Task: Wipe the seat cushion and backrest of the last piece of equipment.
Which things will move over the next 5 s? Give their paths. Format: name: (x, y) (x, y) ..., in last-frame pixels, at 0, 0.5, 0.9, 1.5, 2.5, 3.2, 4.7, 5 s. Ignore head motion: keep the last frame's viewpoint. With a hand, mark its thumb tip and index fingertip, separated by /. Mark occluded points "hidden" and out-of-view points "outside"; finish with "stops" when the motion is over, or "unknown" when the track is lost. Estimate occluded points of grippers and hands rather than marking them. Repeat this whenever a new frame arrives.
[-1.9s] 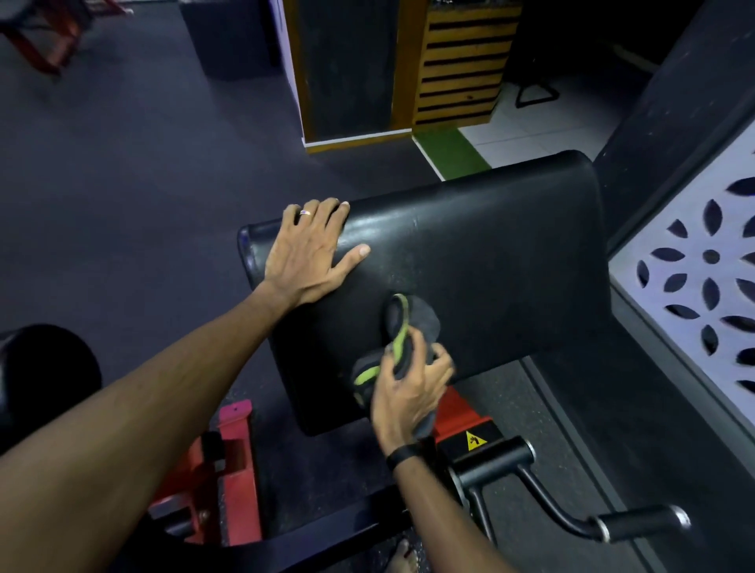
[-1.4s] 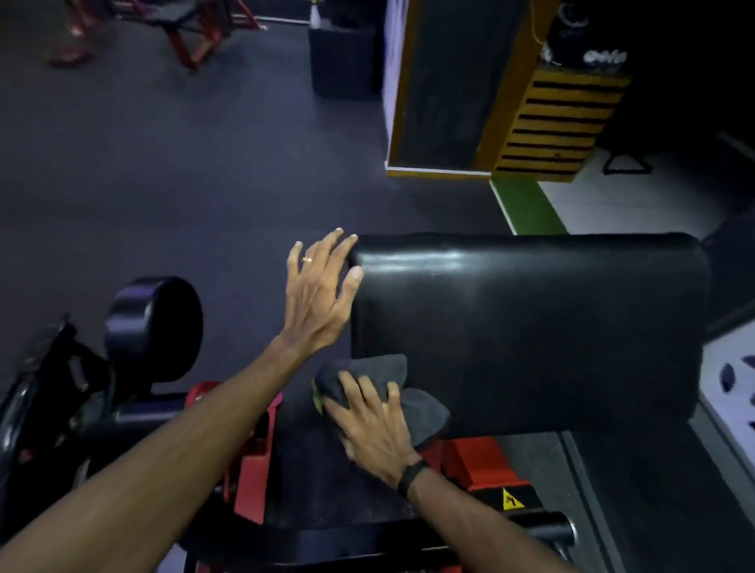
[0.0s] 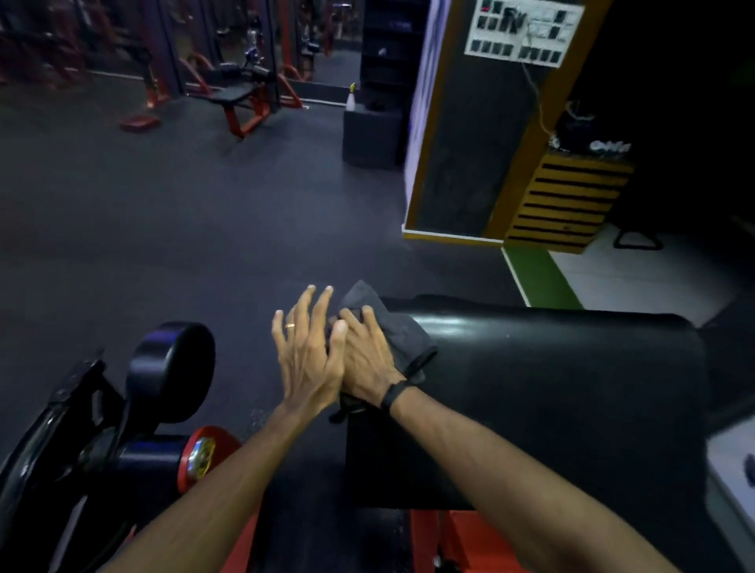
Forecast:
grey and green cleaning cloth: (387, 337) (445, 314) (620, 326) (679, 380) (602, 487) (353, 501) hidden hidden
left hand: (338, 320)/(328, 290) (425, 300)/(413, 267) (591, 338)/(583, 304) (617, 391)/(635, 352) (562, 411)/(581, 375) (357, 483)/(362, 425) unknown
right hand: (323, 359)/(325, 336) (425, 299)/(435, 288) (617, 315)/(635, 305) (695, 359)/(720, 363) (596, 466)/(634, 510) (341, 490)/(386, 485) unknown

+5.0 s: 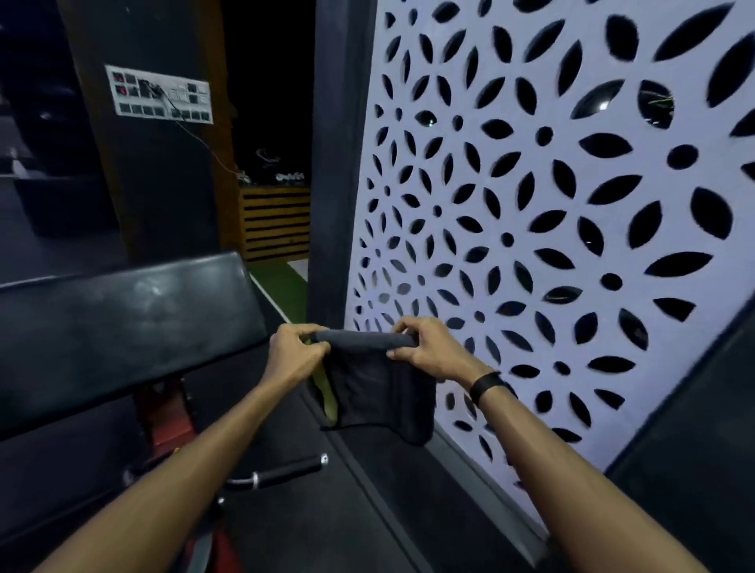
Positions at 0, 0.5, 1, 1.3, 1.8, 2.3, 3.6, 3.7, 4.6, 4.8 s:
grey and green cleaning cloth: (375, 380) (350, 319) (306, 254) (296, 232) (254, 198) (155, 178) (82, 192) (70, 192) (149, 219) (189, 225)
left hand: (325, 348)/(335, 333) (308, 289)/(312, 280) (274, 234)/(266, 233) (260, 214)/(260, 213) (220, 178)/(222, 180) (116, 159)/(113, 169) (47, 182)/(57, 181) (36, 185)/(46, 183) (177, 216)/(171, 207) (218, 220)/(211, 216)
right hand: (388, 352)/(394, 343) (350, 296)/(359, 287) (305, 240)/(308, 229) (293, 213)/(300, 207) (254, 169)/(255, 165) (173, 161)/(158, 148) (59, 167)/(53, 155) (47, 168)/(41, 156) (106, 207)/(96, 199) (150, 214)/(143, 206)

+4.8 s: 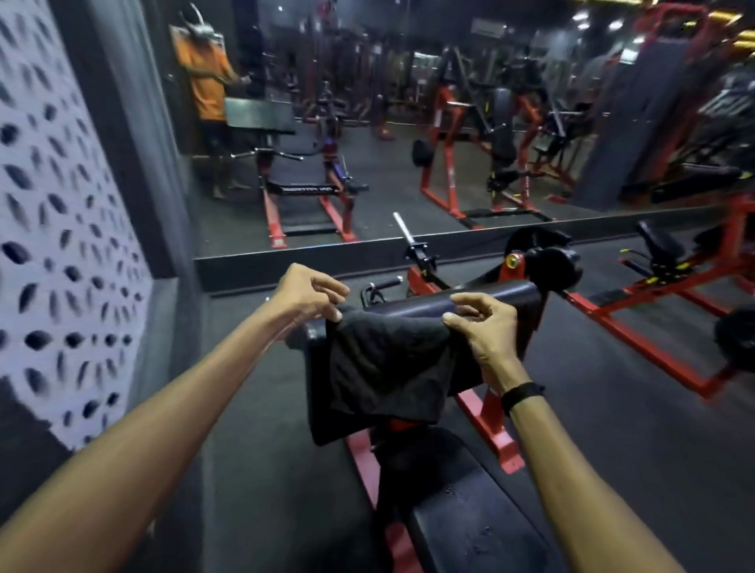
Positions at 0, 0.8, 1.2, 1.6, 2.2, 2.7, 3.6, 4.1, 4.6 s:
grey and green cleaning cloth: (392, 364) (296, 373) (342, 366) (336, 417) (317, 363) (353, 349) (404, 333) (437, 378) (484, 353)
left hand: (333, 324)/(344, 300) (267, 337)/(277, 319) (254, 341)/(260, 326) (257, 381)/(257, 368) (276, 303)/(283, 298) (331, 292)/(342, 291) (377, 309)/(393, 292) (399, 319)/(413, 303) (422, 304)/(434, 296)
right hand: (447, 323)/(453, 303) (291, 368)/(319, 323) (299, 411)/(293, 354) (293, 442)/(300, 419) (297, 362)/(303, 351) (342, 325)/(390, 340) (398, 330)/(418, 333) (456, 389)/(450, 392) (482, 347)/(484, 359)

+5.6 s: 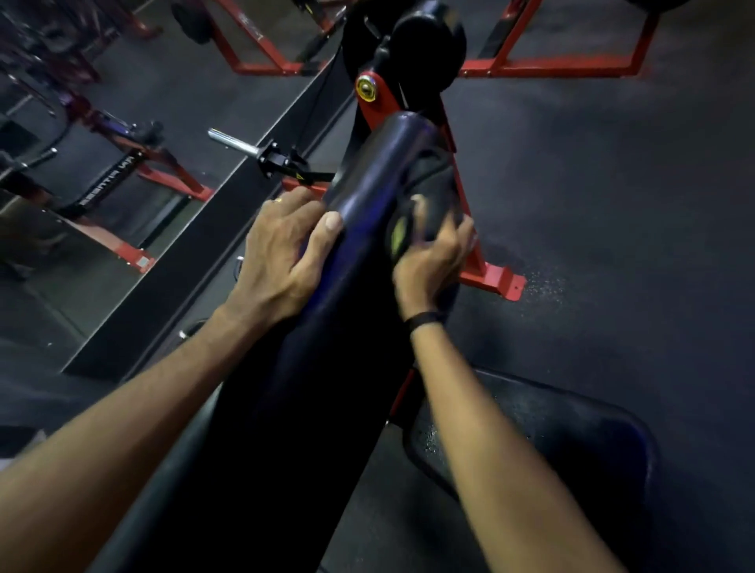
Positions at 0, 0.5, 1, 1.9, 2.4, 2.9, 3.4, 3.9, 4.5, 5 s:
grey and green cleaning cloth: (425, 207) (426, 193) (444, 199) (456, 277) (438, 332) (405, 435) outside outside hidden hidden
left hand: (335, 207)/(331, 230) (380, 175)/(371, 192) (392, 183)/(391, 142) (399, 192)/(395, 134) (390, 262)/(381, 206) (253, 532)/(249, 432) outside outside unknown
right hand: (426, 209)/(444, 201) (408, 189)/(426, 182) (432, 195)/(452, 179) (461, 282)/(465, 276) unknown

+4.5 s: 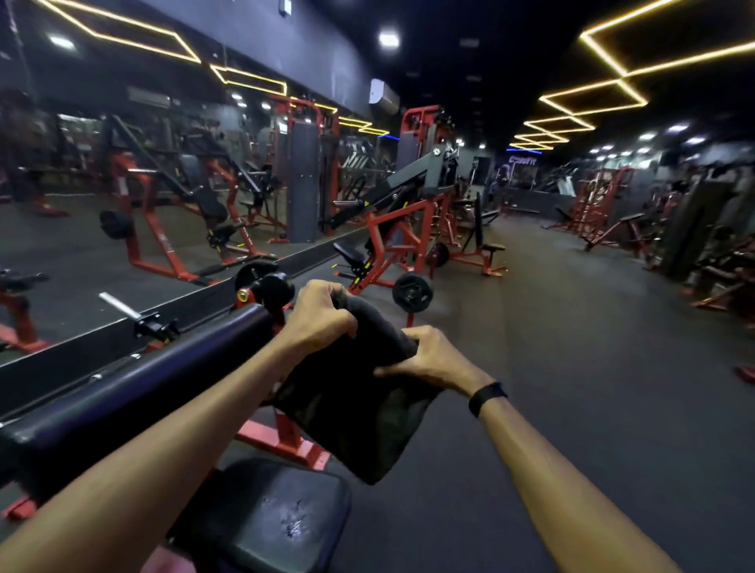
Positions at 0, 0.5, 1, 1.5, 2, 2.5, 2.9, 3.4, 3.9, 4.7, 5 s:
grey and green cleaning cloth: (360, 390) (473, 350) (470, 294) (425, 278) (355, 295) (344, 407) (325, 456) (295, 506) (268, 501) (260, 497) (273, 495)
left hand: (353, 332)/(350, 322) (434, 302)/(427, 292) (432, 260)/(440, 252) (392, 255)/(387, 249) (334, 282)/(316, 279) (322, 420)/(311, 418) (299, 443)/(254, 466) (260, 543)/outside (243, 539)/outside (249, 537)/outside (251, 551)/outside
right hand: (374, 376)/(389, 360) (491, 326)/(494, 313) (486, 275)/(498, 267) (434, 260)/(450, 250) (359, 281)/(365, 269) (348, 395)/(347, 373) (321, 431)/(292, 414) (298, 563)/(267, 526) (247, 542)/(225, 513) (246, 512)/(242, 505) (275, 524)/(269, 525)

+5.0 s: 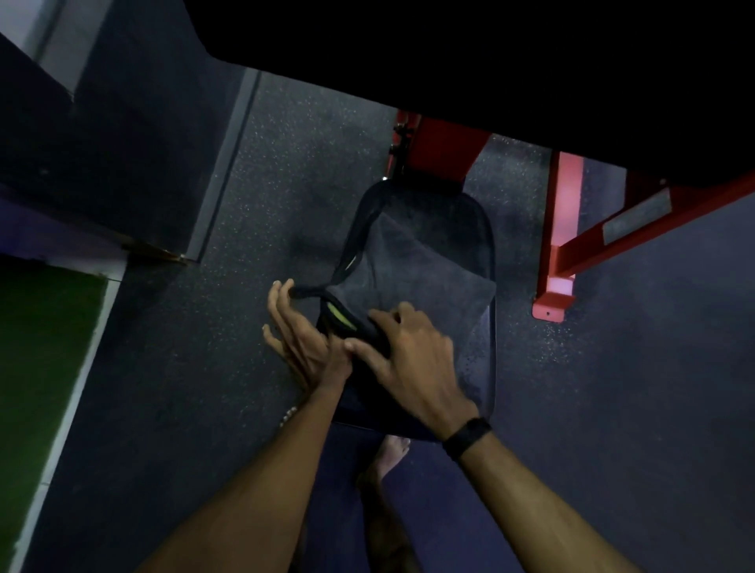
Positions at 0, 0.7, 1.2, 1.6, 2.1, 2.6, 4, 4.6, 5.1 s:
grey and green cleaning cloth: (410, 301) (435, 204) (444, 256) (457, 320) (475, 207) (472, 241) (425, 211) (384, 204) (345, 288)
left hand: (326, 299)/(294, 284) (323, 293)/(298, 283) (320, 290)/(305, 285) (320, 292)/(306, 287) (323, 292)/(310, 289) (320, 294)/(307, 288) (321, 291)/(307, 287) (317, 290)/(301, 281) (289, 305)/(257, 284)
right hand: (354, 331)/(371, 312) (402, 199)/(441, 182) (423, 271)/(464, 241) (439, 360)/(465, 322) (466, 209)/(495, 203) (452, 252)/(502, 227) (385, 229)/(398, 195) (328, 204)/(364, 197) (295, 318)/(306, 326)

